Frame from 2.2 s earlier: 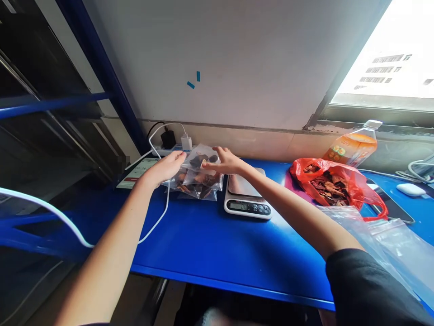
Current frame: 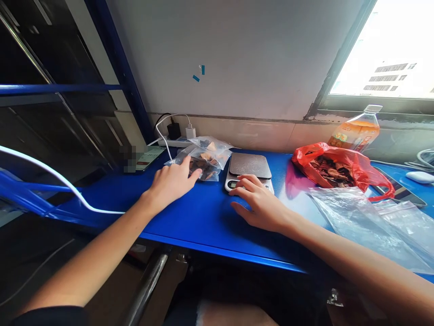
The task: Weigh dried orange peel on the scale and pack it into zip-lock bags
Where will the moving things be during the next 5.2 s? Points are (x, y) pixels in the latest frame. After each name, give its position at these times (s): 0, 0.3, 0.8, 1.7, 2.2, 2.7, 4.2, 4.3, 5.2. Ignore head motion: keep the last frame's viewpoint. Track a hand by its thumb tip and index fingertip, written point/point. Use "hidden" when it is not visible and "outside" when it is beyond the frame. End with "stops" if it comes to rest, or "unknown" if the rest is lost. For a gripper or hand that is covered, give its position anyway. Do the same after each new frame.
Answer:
left hand: (199, 169)/(190, 156) (202, 170)/(196, 156) (199, 171)/(191, 158) (215, 153)/(207, 150) (212, 155)/(209, 153) (213, 156)/(209, 153) (265, 208)/(276, 211) (263, 213)/(273, 215) (247, 208)/(255, 210)

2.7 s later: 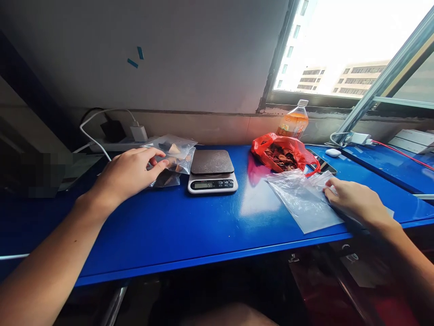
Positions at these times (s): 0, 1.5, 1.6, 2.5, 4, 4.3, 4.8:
filled zip-lock bag with a pale triangular peel: (174, 150) (174, 150) (174, 150) (174, 150) (164, 148) (153, 149) (149, 149)
filled zip-lock bag with orange-brown peel: (177, 165) (177, 165) (177, 165) (177, 165) (173, 164) (170, 157) (173, 157)
dark curled piece of dried orange peel: hidden hidden hidden (234, 187) (248, 170) (247, 171) (236, 152)
left hand: (168, 162)/(164, 159) (229, 209)/(240, 208) (228, 213)/(237, 213) (213, 212)/(221, 212) (187, 161)/(185, 152) (192, 167)/(194, 158) (189, 186)/(195, 177)

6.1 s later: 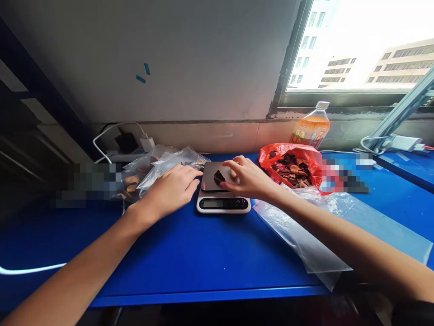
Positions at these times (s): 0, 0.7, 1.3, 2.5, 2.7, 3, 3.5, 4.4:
filled zip-lock bag with a pale triangular peel: (156, 159) (156, 159) (156, 159) (156, 159) (156, 159) (154, 162) (144, 157) (145, 159)
filled zip-lock bag with orange-brown peel: (173, 168) (173, 168) (173, 168) (173, 168) (173, 168) (179, 173) (173, 179) (173, 179)
dark curled piece of dried orange peel: (220, 178) (240, 165) hidden hidden hidden hidden hidden (255, 185)
left hand: (197, 179)/(204, 174) (209, 185)/(214, 182) (230, 254)/(237, 258) (223, 237)/(229, 239) (191, 172)/(194, 164) (183, 167)/(173, 159) (144, 154)/(135, 145) (236, 280)/(233, 276)
right hand: (224, 182)/(225, 168) (246, 170)/(243, 172) (250, 174)/(260, 183) (243, 209)/(247, 210) (245, 209)/(248, 209) (245, 209)/(247, 209) (245, 206)/(248, 207) (260, 185)/(258, 189)

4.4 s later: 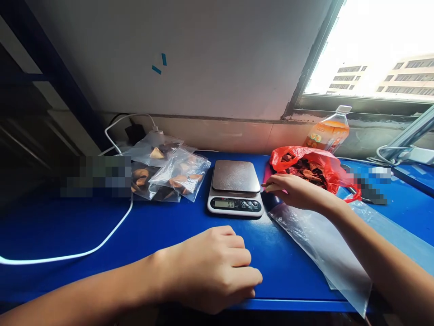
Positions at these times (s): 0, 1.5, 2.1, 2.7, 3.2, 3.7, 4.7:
dark curled piece of dried orange peel: (267, 188) (251, 179) stops
brown and tan piece of dried orange peel: hidden hidden hidden (270, 167) (224, 178) stops
left hand: (252, 290)/(247, 284) (242, 280)/(239, 279) (241, 274)/(240, 279) (242, 276)/(238, 272) (242, 289)/(234, 281) (225, 183)/(221, 169) (220, 181)/(222, 180)
right hand: (272, 189)/(269, 193) (303, 178)/(303, 184) unknown

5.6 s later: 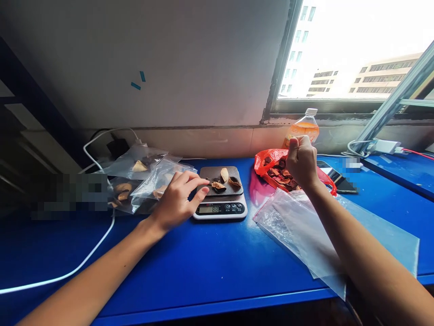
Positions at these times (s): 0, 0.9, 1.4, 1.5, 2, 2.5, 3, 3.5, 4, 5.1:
small dark piece of dried orange peel: hidden hidden hidden hidden hidden hidden hidden (277, 164) (227, 167) (211, 174)
left hand: (205, 188)/(209, 185) (218, 244)/(228, 248) (220, 244)/(227, 249) (219, 244)/(227, 249) (216, 243)/(224, 252) (218, 244)/(224, 254) (215, 244)/(220, 258) (215, 247)/(220, 260) (219, 253)/(216, 262) unknown
right hand: (294, 137)/(290, 148) (284, 163)/(291, 170) unknown

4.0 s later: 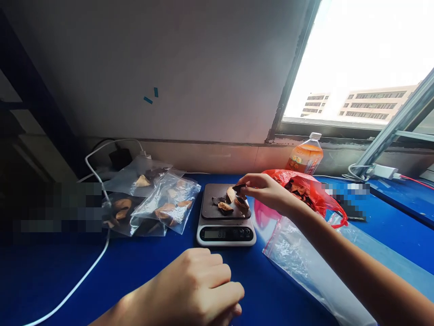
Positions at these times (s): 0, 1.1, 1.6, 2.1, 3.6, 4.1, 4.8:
small dark piece of dried orange peel: (237, 188) (220, 194) stops
empty clear zip-lock bag: (315, 267) (315, 267) (315, 267) (315, 267) (275, 322) (252, 322) (253, 321)
right hand: (238, 191)/(234, 190) (297, 192)/(287, 194) (300, 188)/(288, 186) (296, 198)/(293, 203) (235, 254)/(237, 253) (239, 263)/(238, 270) (235, 263)/(235, 271)

